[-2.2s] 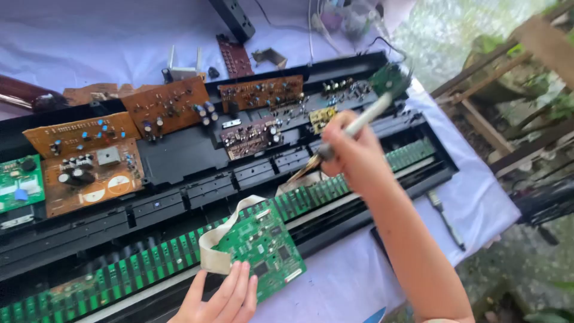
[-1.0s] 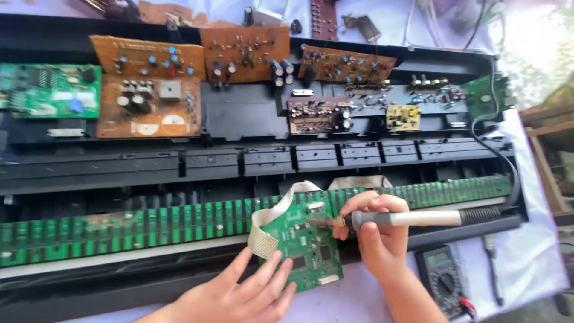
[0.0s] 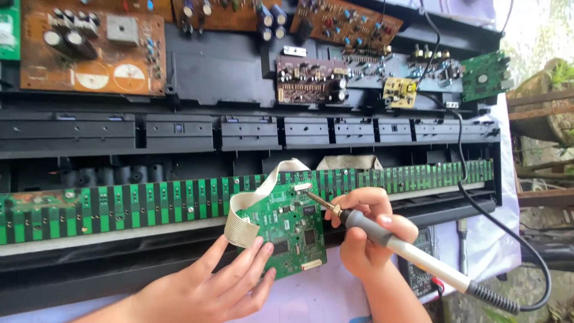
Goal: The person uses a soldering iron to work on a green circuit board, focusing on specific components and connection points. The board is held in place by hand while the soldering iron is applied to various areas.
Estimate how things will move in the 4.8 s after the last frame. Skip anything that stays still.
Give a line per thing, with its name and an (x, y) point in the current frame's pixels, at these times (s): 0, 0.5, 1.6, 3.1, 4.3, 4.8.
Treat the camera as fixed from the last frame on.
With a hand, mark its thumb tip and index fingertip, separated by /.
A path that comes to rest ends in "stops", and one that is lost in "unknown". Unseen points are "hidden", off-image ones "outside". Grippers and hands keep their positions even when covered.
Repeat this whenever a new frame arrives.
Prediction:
soldering iron with white and grey handle: (397, 246) (409, 219) (415, 200) (414, 207) stops
right hand: (359, 230)/(380, 224) (372, 212)/(380, 200) (390, 192)/(388, 189) (381, 199)/(384, 195) stops

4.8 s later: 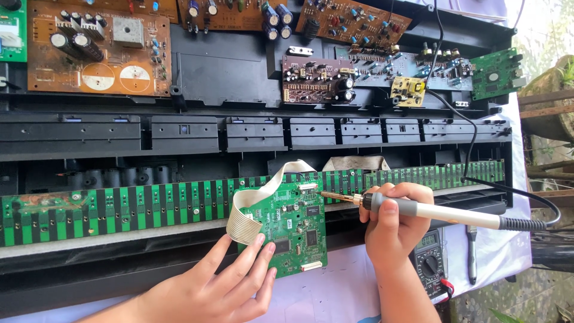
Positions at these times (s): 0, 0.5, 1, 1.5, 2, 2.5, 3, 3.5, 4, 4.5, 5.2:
soldering iron with white and grey handle: (424, 211) (424, 212) (423, 211) (423, 212) (419, 224) (411, 247) (414, 238) (420, 218) (418, 220) (417, 223) (423, 228)
right hand: (389, 201)/(393, 197) (389, 201)/(394, 197) (389, 202)/(394, 198) (390, 203)/(391, 198) (385, 216)/(395, 207) (376, 230)/(391, 224) (378, 223)/(392, 217) (385, 207)/(395, 204) (383, 208)/(393, 205) (382, 213)/(392, 206) (388, 216)/(396, 210)

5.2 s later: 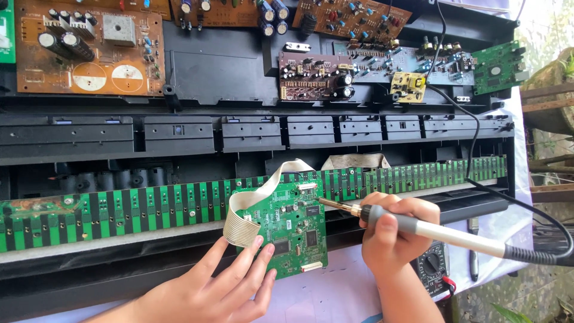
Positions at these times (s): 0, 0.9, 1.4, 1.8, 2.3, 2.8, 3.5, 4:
soldering iron with white and grey handle: (424, 229) (420, 232) (414, 245) (415, 245) (414, 249) (412, 249) (412, 248) (418, 239)
right hand: (388, 217)/(396, 210) (383, 220)/(394, 211) (376, 228)/(391, 221) (377, 229)/(391, 221) (374, 232)/(390, 222) (373, 232)/(389, 223) (374, 233)/(389, 222) (383, 229)/(391, 219)

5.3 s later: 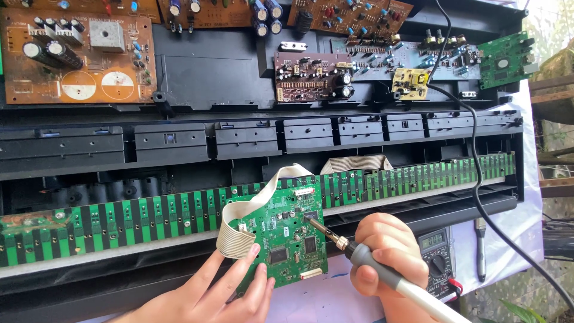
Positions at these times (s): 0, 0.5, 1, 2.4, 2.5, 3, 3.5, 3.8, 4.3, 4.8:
soldering iron with white and grey handle: (404, 286) (399, 295) (389, 303) (394, 295) (394, 294) (414, 278) (418, 245) (414, 244) (421, 243) (421, 250)
left hand: (261, 295)/(269, 279) (250, 293)/(268, 283) (250, 292)/(270, 283) (250, 293)/(269, 284) (264, 294)/(271, 281) (252, 294)/(270, 285) (252, 295)/(270, 285) (250, 291)/(270, 285) stops
right hand: (370, 271)/(382, 256) (366, 277)/(385, 271) (359, 287)/(375, 273) (355, 278)/(376, 268) (355, 276)/(375, 264) (377, 261)/(390, 249) (379, 234)/(387, 224) (376, 235)/(382, 223) (386, 230)/(391, 220) (386, 234)/(392, 226)

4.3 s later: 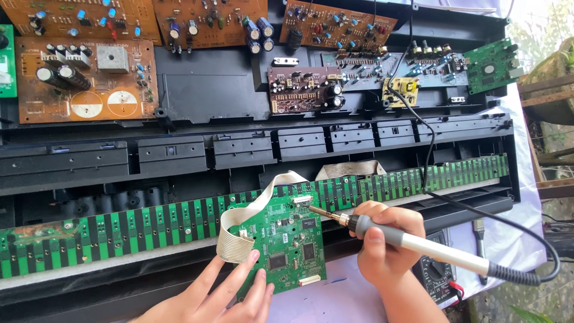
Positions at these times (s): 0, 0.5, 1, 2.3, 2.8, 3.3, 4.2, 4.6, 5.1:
soldering iron with white and grey handle: (409, 241) (410, 248) (413, 251) (409, 253) (411, 249) (410, 254) (413, 253) (415, 249) (413, 247)

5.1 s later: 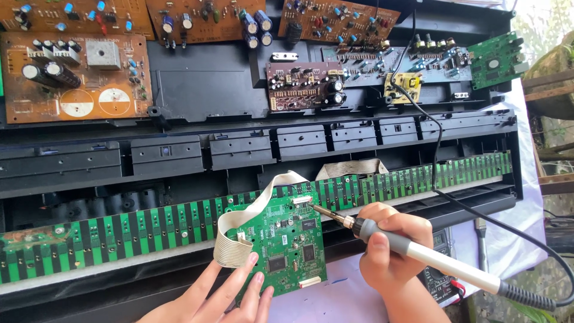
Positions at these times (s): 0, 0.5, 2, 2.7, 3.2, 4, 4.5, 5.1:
soldering iron with white and grey handle: (415, 252) (415, 260) (406, 282) (408, 286) (408, 288) (398, 282) (398, 281) (404, 274)
right hand: (379, 234)/(389, 227) (378, 240)/(388, 234) (372, 257)/(386, 253) (373, 259)/(388, 259) (376, 264)/(389, 260) (364, 257)/(377, 250) (361, 259)/(375, 252) (369, 256)/(380, 246)

